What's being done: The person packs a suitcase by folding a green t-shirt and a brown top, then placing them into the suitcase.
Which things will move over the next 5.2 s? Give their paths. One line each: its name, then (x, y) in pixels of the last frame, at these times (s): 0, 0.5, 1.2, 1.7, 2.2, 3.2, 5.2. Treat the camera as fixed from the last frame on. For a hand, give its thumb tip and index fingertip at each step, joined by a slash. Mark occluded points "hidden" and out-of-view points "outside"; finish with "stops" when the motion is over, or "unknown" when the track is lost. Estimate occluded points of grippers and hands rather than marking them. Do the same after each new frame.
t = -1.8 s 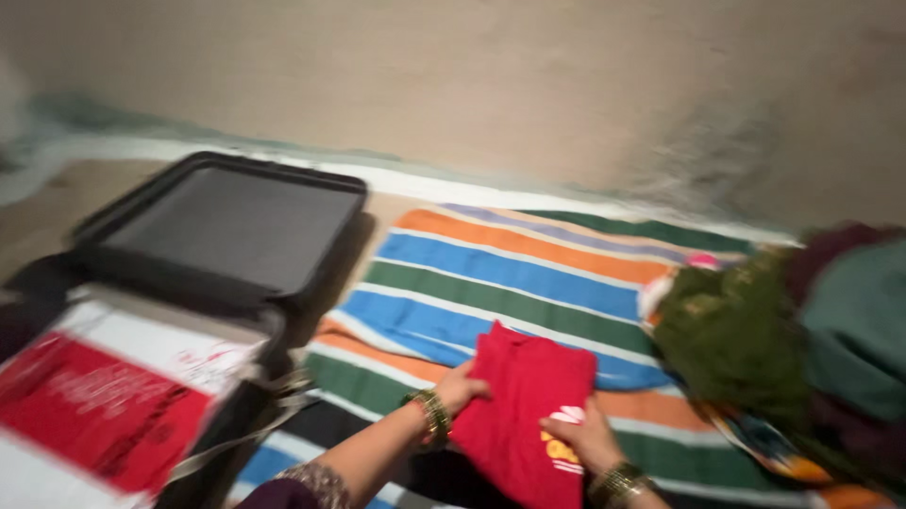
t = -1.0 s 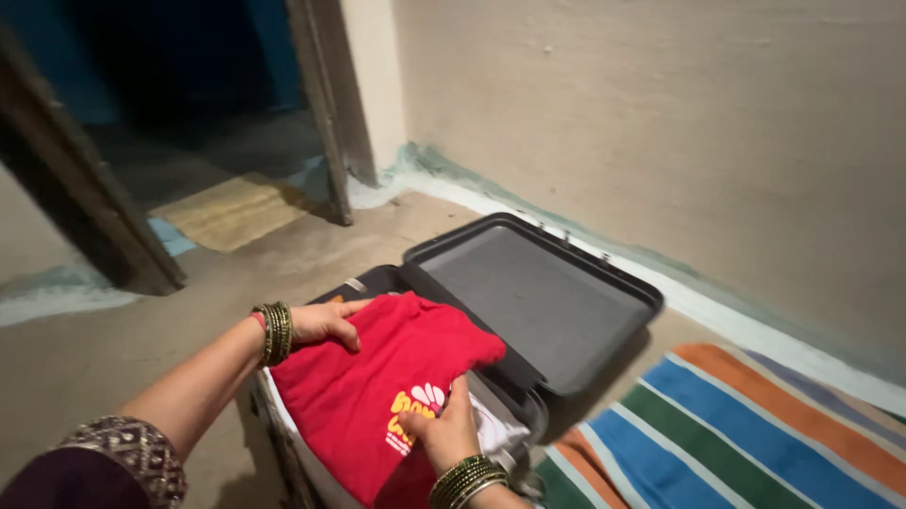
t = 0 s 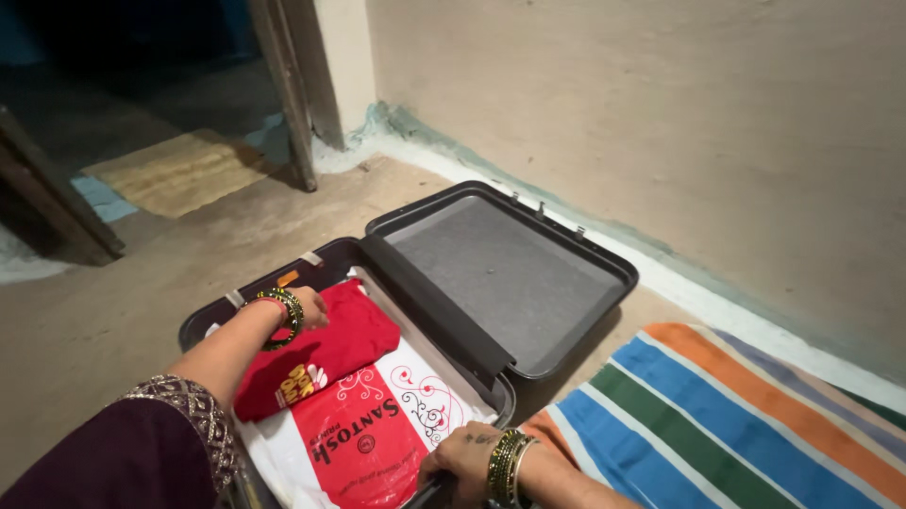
red folded t-shirt: (317, 351) (318, 418) (327, 431) (322, 421) outside stops
black hard suitcase: (425, 332) (423, 359) hidden hidden hidden hidden hidden
left hand: (327, 323)/(324, 317) (324, 344)/(322, 333) (330, 370)/(302, 339) (299, 355)/(291, 340) (457, 341)/(442, 295) outside outside
right hand: (455, 508)/(428, 484) (561, 420)/(541, 433) (394, 410)/(406, 372) (381, 401)/(386, 356) (492, 404)/(498, 360) outside outside

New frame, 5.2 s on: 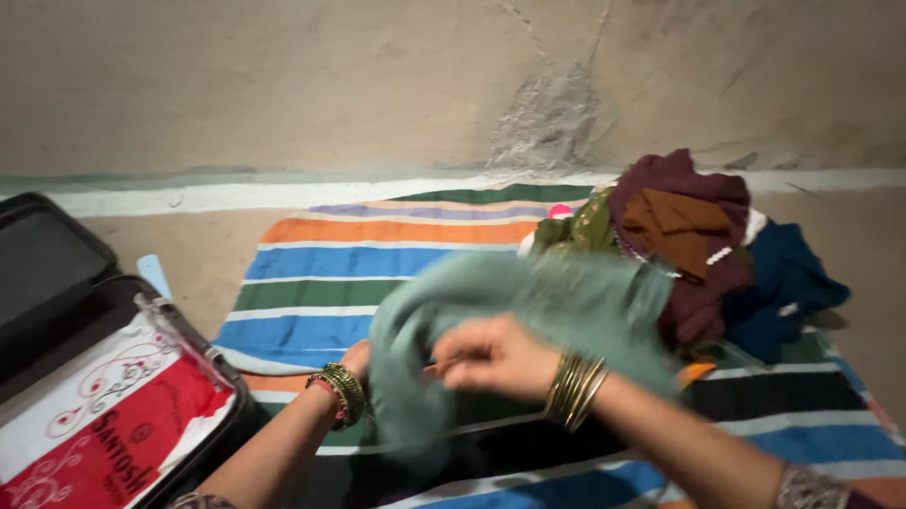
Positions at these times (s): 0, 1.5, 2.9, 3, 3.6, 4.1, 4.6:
sage green t-shirt: (510, 318) (484, 406) (411, 387) (412, 390) (396, 382) (389, 382) (376, 382)
left hand: (396, 333)/(417, 339) (345, 367)/(336, 368) (338, 340)/(323, 352) (337, 337)/(311, 336) (418, 395)/(423, 381) (339, 349)/(346, 327) (408, 350)/(413, 341)
right hand: (487, 343)/(474, 332) (568, 364)/(602, 334) (479, 452)/(475, 430) (480, 432)/(476, 416) (483, 431)/(481, 412) (498, 358)/(491, 351) (452, 339)/(442, 321)

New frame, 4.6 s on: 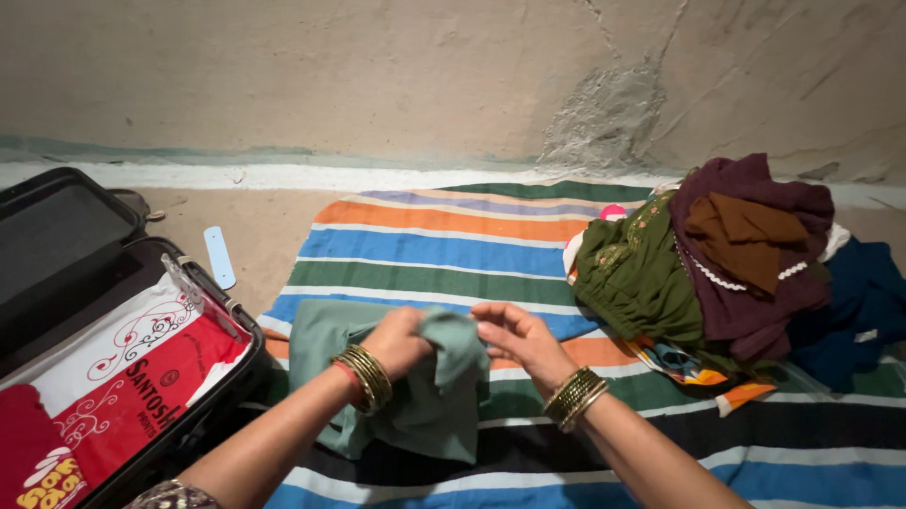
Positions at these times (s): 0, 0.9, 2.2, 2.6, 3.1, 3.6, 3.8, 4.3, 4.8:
sage green t-shirt: (403, 375) (418, 332) (427, 371) (436, 298) (426, 211) (440, 311) (438, 323) (451, 342) (445, 334)
left hand: (437, 346)/(442, 337) (444, 286)/(454, 288) (426, 317)/(417, 304) (334, 203)/(356, 195) (339, 176)/(346, 176) (370, 412)/(378, 405) (352, 456)/(379, 430) (349, 357)/(341, 346) (331, 371)/(306, 336)
right hand: (482, 337)/(472, 319) (486, 352)/(476, 335) (502, 346)/(484, 318) (599, 248)/(583, 233) (628, 191)/(607, 181) (597, 399)/(577, 383) (607, 404)/(587, 394) (543, 371)/(542, 345) (523, 382)/(525, 339)

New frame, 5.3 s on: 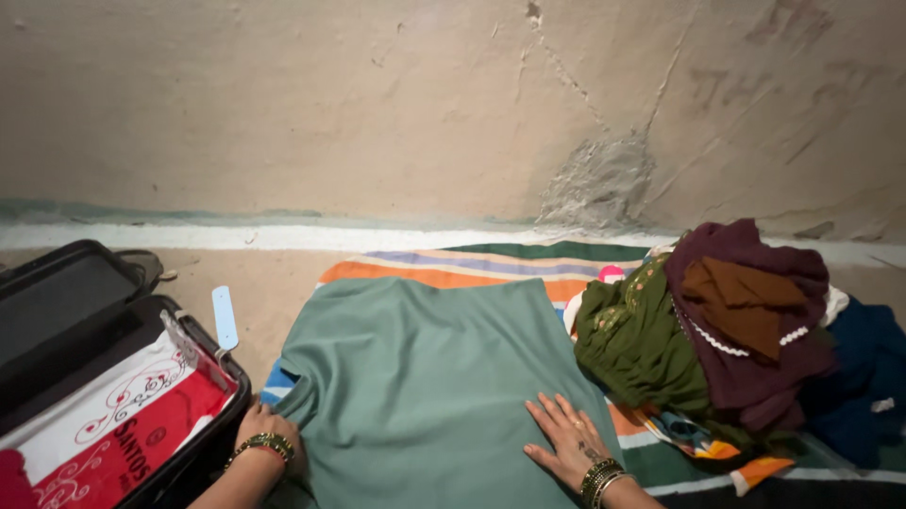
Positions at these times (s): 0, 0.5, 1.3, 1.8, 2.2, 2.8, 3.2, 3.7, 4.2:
sage green t-shirt: (439, 396) (435, 402) (435, 402) (435, 402) (439, 408) (443, 403) (446, 399) (442, 386) (443, 365)
left hand: (293, 442)/(285, 436) (342, 429)/(310, 390) (329, 478)/(316, 430) (313, 479)/(265, 454) (295, 486)/(262, 453) outside/(393, 497) outside outside/(317, 505) (297, 371)/(309, 354)
right hand: (524, 449)/(529, 405) (529, 413)/(541, 374) (565, 456)/(577, 413) outside/(542, 450) outside/(538, 448) outside/(541, 450) outside/(546, 452) (596, 485)/(559, 457) (590, 383)/(584, 362)

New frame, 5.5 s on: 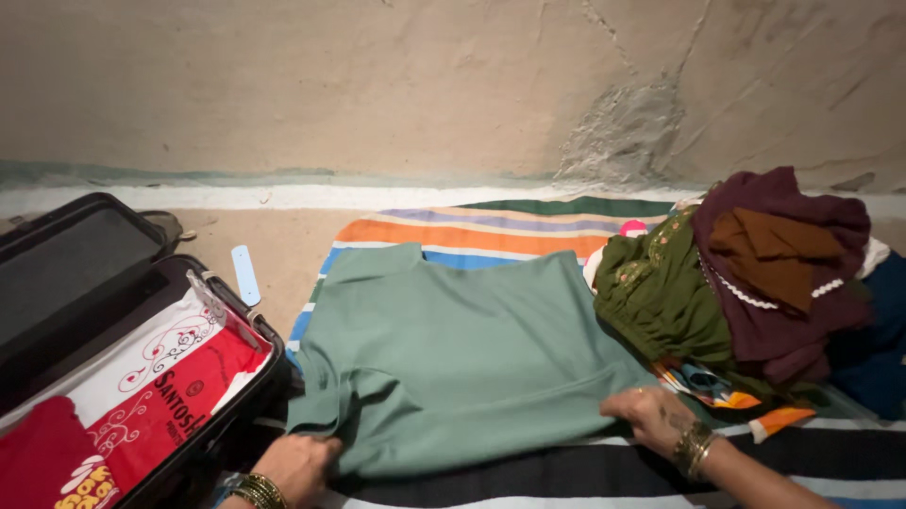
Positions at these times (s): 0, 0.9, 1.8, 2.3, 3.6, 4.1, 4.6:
left hand: (321, 462)/(335, 446) (350, 379)/(324, 324) (361, 423)/(343, 377) (333, 455)/(306, 427) (324, 397)/(315, 397) (324, 395)/(295, 389) (333, 436)/(276, 433)
right hand: (636, 410)/(604, 400) (429, 380)/(422, 358) (389, 336)/(390, 326) (386, 333)/(387, 324) (406, 403)/(407, 373) (415, 423)/(412, 393) (491, 408)/(489, 383)

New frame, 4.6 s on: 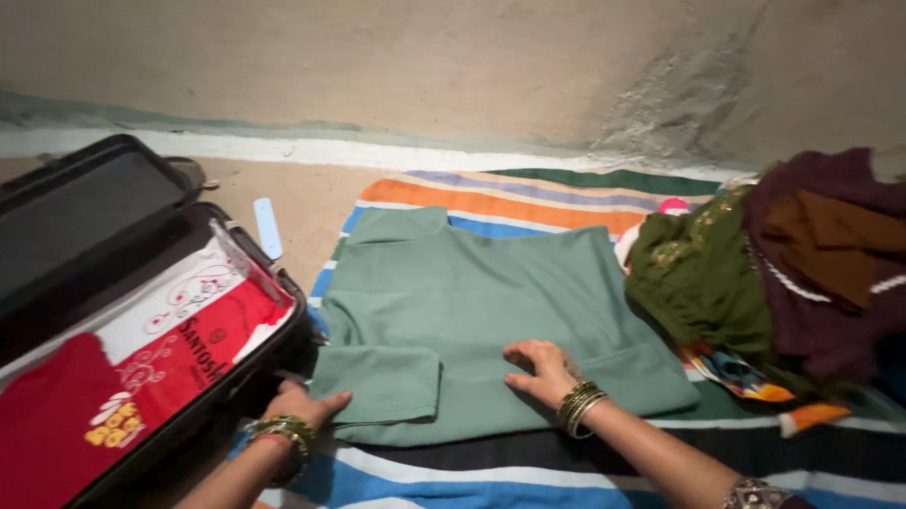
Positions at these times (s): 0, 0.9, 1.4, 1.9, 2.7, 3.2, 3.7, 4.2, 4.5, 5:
black hard suitcase: (130, 297) (130, 297) (130, 297) (130, 297) (130, 297) (130, 297) (130, 297) (130, 297) (130, 297) (109, 282)
sage green t-shirt: (484, 328) (472, 323) (472, 323) (472, 323) (470, 302) (459, 309) (469, 332) (471, 363) stops
left hand: (344, 394)/(288, 387) (297, 418)/(272, 434) (348, 345)/(336, 349) (363, 297)/(354, 274) (384, 275)/(345, 232) (362, 252)/(352, 240) (351, 281)/(350, 261) (317, 366)/(317, 333) (300, 363)/(305, 331) (266, 338)/(265, 316)
right hand: (505, 378)/(504, 353) (541, 377)/(542, 354) (538, 304)/(541, 294) (545, 287)/(539, 262) (548, 261)/(530, 220) (546, 261)/(548, 239) (577, 269)/(569, 255) (628, 343)/(609, 330) (635, 351)/(620, 335) (633, 348)/(622, 327)

